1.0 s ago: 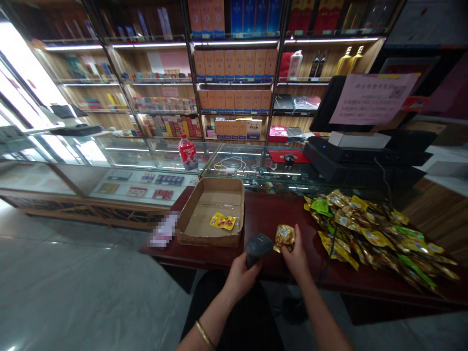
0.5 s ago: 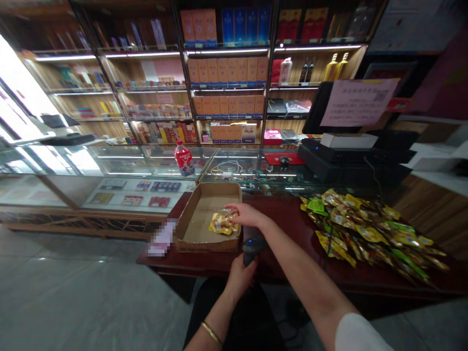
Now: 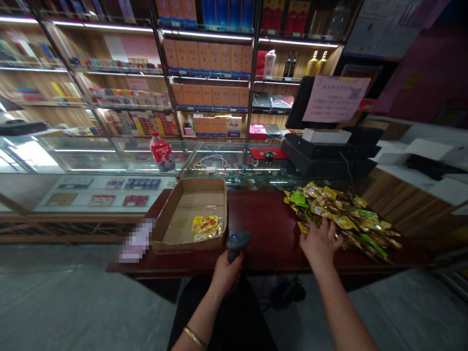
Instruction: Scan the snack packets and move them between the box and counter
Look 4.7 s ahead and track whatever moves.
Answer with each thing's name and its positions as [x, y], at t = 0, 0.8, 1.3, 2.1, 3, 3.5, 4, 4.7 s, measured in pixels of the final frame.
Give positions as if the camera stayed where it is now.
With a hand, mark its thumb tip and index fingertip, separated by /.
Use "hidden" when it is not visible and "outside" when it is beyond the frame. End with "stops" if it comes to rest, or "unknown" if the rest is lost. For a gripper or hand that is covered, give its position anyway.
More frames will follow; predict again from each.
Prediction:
handheld barcode scanner: [237, 244] [237, 243] [238, 242] [237, 243] [235, 255] [234, 254] [231, 256] [227, 259]
yellow snack packet: hidden hidden [308, 241] [367, 251] [266, 228] [266, 223] [267, 223] [202, 219]
left hand: [244, 252]/[239, 258] [245, 251]/[240, 258] [245, 251]/[240, 258] [245, 251]/[240, 257] [244, 268]/[237, 275] [243, 269]/[237, 274] unknown
right hand: [306, 232]/[306, 222] [324, 244]/[322, 241] [318, 234]/[316, 235] [378, 246]/[375, 249] [264, 232]/[266, 226] [266, 230]/[263, 222] [267, 229]/[280, 215] [212, 217]/[208, 209]

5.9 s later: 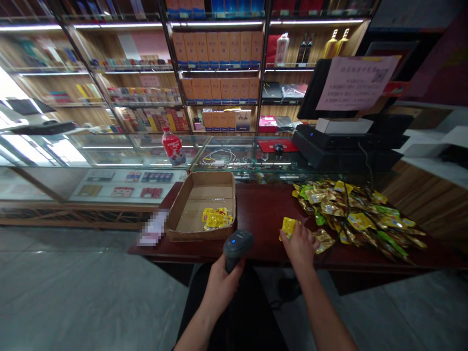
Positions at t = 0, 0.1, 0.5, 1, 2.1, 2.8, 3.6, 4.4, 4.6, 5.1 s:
handheld barcode scanner: [237, 247] [238, 247] [247, 250] [249, 251] [237, 252] [243, 249] [242, 251] [247, 246] [249, 245] [239, 248]
yellow snack packet: [288, 228] [285, 226] [280, 225] [281, 223] [213, 200] [215, 216] stops
gold foil snack packet: [323, 241] [323, 241] [323, 241] [323, 241] [323, 241] [314, 229] [269, 226] [275, 224] [275, 226] [251, 193]
left hand: [244, 260]/[239, 265] [245, 260]/[241, 265] [252, 265]/[249, 268] [254, 266]/[251, 272] [243, 265]/[240, 268] [250, 263]/[244, 269] [248, 265]/[243, 269] [257, 259]/[251, 264] [258, 259]/[251, 264] [247, 259]/[243, 264]
right hand: [283, 229]/[294, 219] [280, 229]/[289, 218] [284, 227]/[280, 217] [283, 228]/[282, 216] [220, 200]/[219, 192] [304, 233]/[312, 225] [272, 231]/[273, 220] [268, 231]/[273, 227] [268, 231]/[273, 226] [256, 201]/[254, 194]

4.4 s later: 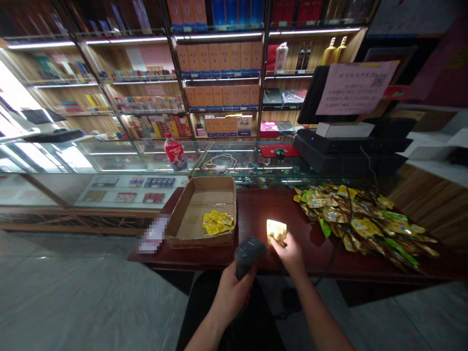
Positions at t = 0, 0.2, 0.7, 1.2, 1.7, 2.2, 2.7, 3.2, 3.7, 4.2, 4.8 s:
handheld barcode scanner: [249, 253] [250, 253] [240, 255] [231, 253] [245, 257] [245, 258] [244, 250] [244, 249] [247, 238] stops
gold foil snack packet: [276, 231] [276, 232] [255, 199] [219, 199] stops
gold foil snack packet: hidden hidden hidden hidden hidden [273, 219] [270, 229] [271, 228] [269, 213] [221, 195] [222, 192]
left hand: [258, 267]/[252, 273] [259, 267]/[253, 273] [249, 268]/[244, 273] [239, 262]/[235, 271] [253, 270]/[248, 276] [253, 273]/[248, 277] [253, 262]/[247, 266] [253, 261]/[248, 267] [252, 247]/[249, 250] stops
right hand: [271, 238]/[275, 233] [270, 238]/[275, 233] [257, 206]/[255, 200] [225, 191]/[226, 185] [315, 200]/[313, 191] [275, 217]/[274, 212] [269, 229]/[272, 221] [270, 229]/[273, 221] [270, 210]/[272, 203] [219, 183]/[220, 177] [320, 226]/[327, 218]

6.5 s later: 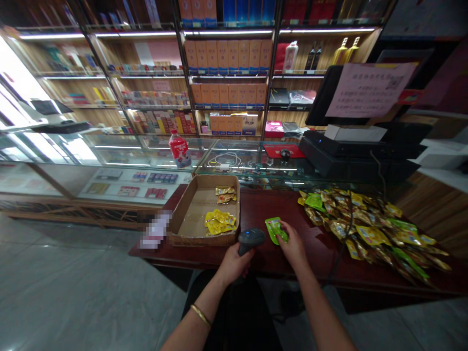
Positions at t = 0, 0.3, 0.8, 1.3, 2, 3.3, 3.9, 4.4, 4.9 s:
green snack packet: [276, 230] [276, 232] [275, 231] [240, 199] [222, 193] stops
right hand: [279, 235]/[279, 222] [281, 234]/[282, 223] [280, 235]/[278, 225] [242, 199]/[242, 194] [299, 217]/[300, 210] [276, 225]/[285, 210] [281, 225]/[283, 213] [282, 226]/[276, 215] [282, 224]/[280, 213]

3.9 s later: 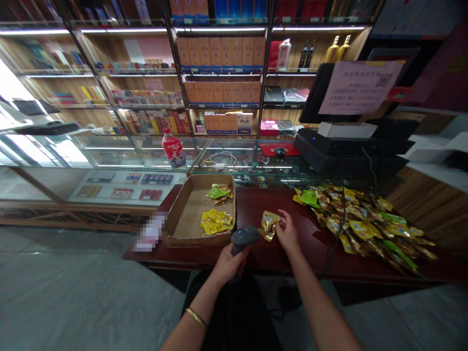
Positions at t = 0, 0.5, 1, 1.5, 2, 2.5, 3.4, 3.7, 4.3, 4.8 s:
gold foil snack packet: [269, 225] [270, 225] [270, 222] [226, 199] [221, 205] stops
green snack packet: [309, 198] [309, 198] [309, 198] [309, 198] [309, 198] [284, 214] [295, 214] [293, 204] [269, 215] [267, 225]
right hand: [277, 223]/[278, 210] [278, 224]/[272, 213] [278, 222]/[276, 211] [227, 196]/[229, 192] [278, 197]/[278, 190] [289, 220]/[283, 216] [294, 216]/[304, 207] [289, 215]/[288, 210] [273, 218]/[274, 209] [268, 228]/[272, 215]

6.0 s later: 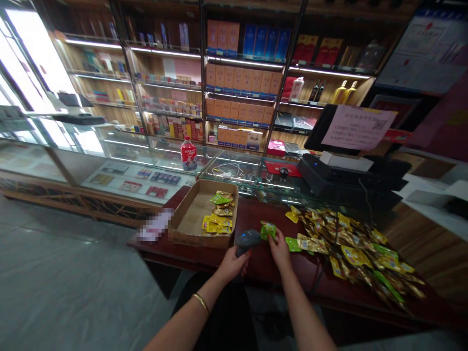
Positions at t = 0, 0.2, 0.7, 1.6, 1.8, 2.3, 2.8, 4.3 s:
green snack packet: [268, 231] [269, 229] [268, 230] [212, 213] stops
green snack packet: [293, 245] [293, 245] [293, 245] [293, 245] [293, 245] [293, 245] [293, 245] [277, 225]
gold foil snack packet: [311, 245] [311, 245] [311, 245] [311, 245] [301, 237] [269, 231] [274, 229] [204, 197]
right hand: [268, 233]/[269, 226] [268, 233]/[270, 228] [268, 233]/[269, 229] [266, 216]/[268, 211] [298, 235]/[300, 228] [268, 229]/[271, 225] [270, 236]/[275, 227] [278, 229]/[280, 224]

